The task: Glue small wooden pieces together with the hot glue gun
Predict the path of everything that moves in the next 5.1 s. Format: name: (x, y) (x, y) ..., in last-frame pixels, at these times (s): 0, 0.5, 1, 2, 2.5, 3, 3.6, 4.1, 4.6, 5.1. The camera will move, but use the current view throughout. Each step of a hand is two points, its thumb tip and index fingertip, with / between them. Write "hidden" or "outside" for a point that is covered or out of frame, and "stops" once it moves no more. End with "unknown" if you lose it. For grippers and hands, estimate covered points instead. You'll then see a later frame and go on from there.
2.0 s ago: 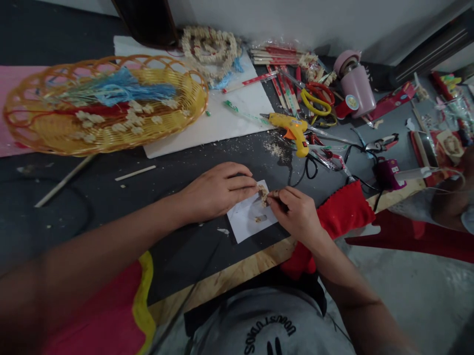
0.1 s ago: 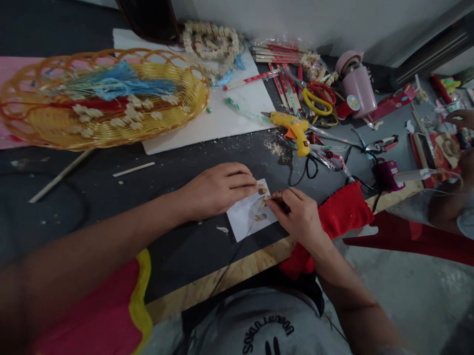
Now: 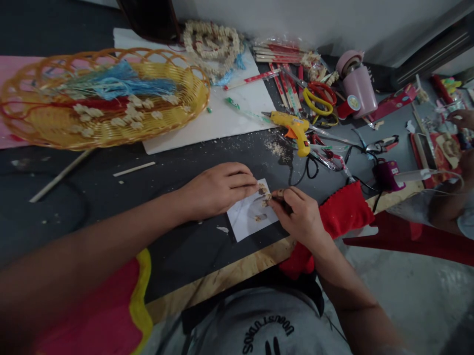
small wooden piece: (267, 195) (267, 196) (267, 196) (267, 194) (267, 194) (267, 195) (268, 196) (266, 194) (273, 192) (280, 186)

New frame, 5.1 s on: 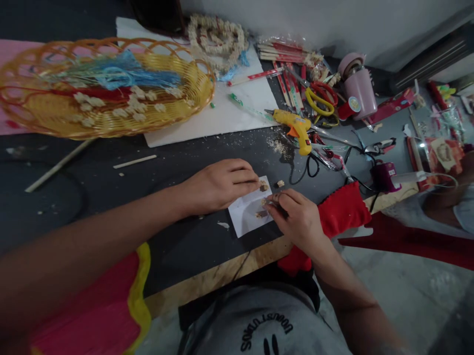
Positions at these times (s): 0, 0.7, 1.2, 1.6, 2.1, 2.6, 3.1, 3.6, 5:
small wooden piece: (264, 202) (268, 192) (267, 192) (266, 192) (267, 191) (268, 191) (267, 191) (267, 189) (275, 195)
right hand: (269, 203)/(270, 205) (271, 195)/(272, 199) (271, 193)/(275, 202) (269, 195)/(273, 197) (268, 193)/(275, 201) (270, 195)/(273, 199) (269, 193)/(271, 198) (269, 194)/(271, 197) (310, 147)/(313, 145)

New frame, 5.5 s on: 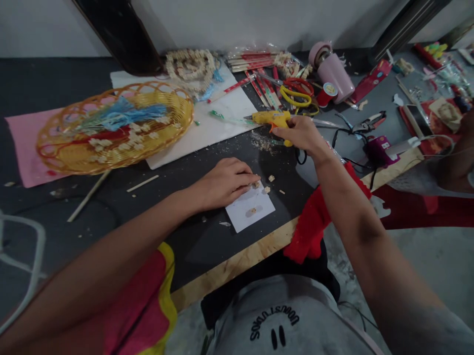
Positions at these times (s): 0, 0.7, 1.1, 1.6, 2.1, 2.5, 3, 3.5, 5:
yellow hot glue gun: (275, 121) (326, 166) (334, 167) (311, 188) (305, 192) (296, 194) (302, 190) (313, 187) (313, 201)
left hand: (250, 186)/(260, 181) (251, 185)/(260, 180) (250, 185)/(260, 180) (251, 185)/(260, 180) (251, 185)/(260, 180) (251, 185)/(260, 180) (251, 185)/(260, 179) (254, 186)/(261, 178) (264, 190)/(270, 164)
right hand: (274, 130)/(285, 135) (316, 180)/(315, 173) (323, 180)/(322, 181) (312, 204)/(304, 201) (308, 208)/(298, 209) (297, 210)/(293, 212) (305, 205)/(296, 208) (317, 201)/(306, 205) (311, 220)/(299, 219)

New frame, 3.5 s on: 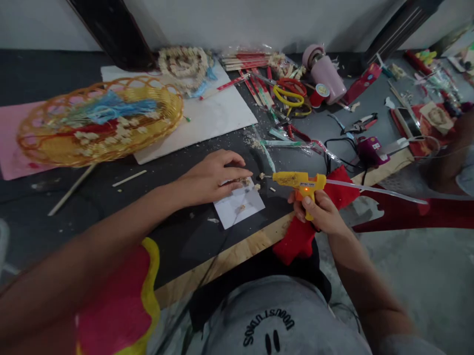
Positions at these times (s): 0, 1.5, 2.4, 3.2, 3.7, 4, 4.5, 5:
yellow hot glue gun: (300, 183) (299, 197) (300, 198) (303, 197) (303, 198) (304, 195) (300, 153) (263, 117)
small wooden piece: (257, 186) (252, 182) (254, 184) (255, 182) (255, 182) (254, 181) (250, 173) (246, 166)
left hand: (243, 183)/(251, 176) (252, 186)/(259, 161) (258, 188)/(259, 161) (263, 188)/(257, 159) (261, 188)/(256, 158) (261, 186)/(255, 157) (257, 179)/(249, 153) (252, 169)/(244, 149)
right hand: (304, 198)/(294, 202) (298, 217)/(287, 216) (299, 216)/(293, 221) (301, 218)/(296, 223) (301, 217)/(296, 223) (304, 216)/(293, 218) (302, 146)/(304, 159) (273, 111)/(280, 122)

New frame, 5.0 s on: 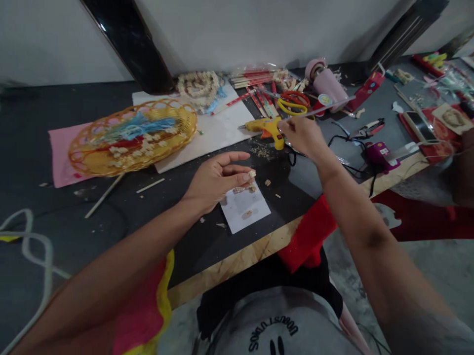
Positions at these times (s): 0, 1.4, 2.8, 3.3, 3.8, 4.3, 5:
small wooden piece: (252, 174) (262, 177) (256, 190) stops
left hand: (257, 177)/(249, 158) (264, 181)/(253, 154) (245, 189)/(251, 187) stops
right hand: (277, 122)/(283, 132) (261, 183)/(263, 177) (261, 197)/(261, 198) (261, 196)/(262, 198) (261, 195)/(263, 197) (259, 194)/(262, 198) (257, 198)/(264, 198)

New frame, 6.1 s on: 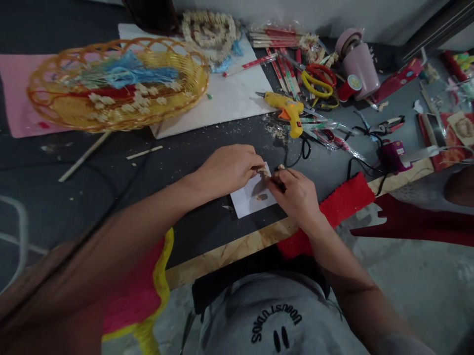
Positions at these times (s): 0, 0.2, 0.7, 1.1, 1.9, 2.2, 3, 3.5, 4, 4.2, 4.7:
left hand: (255, 171)/(260, 171) (255, 171)/(260, 171) (255, 171)/(260, 171) (255, 171)/(261, 171) (255, 172)/(261, 171) (255, 171)/(261, 171) (254, 172)/(260, 171) (255, 171)/(260, 171) (254, 171)/(260, 170) (255, 172)/(261, 171) (263, 177)/(259, 170)

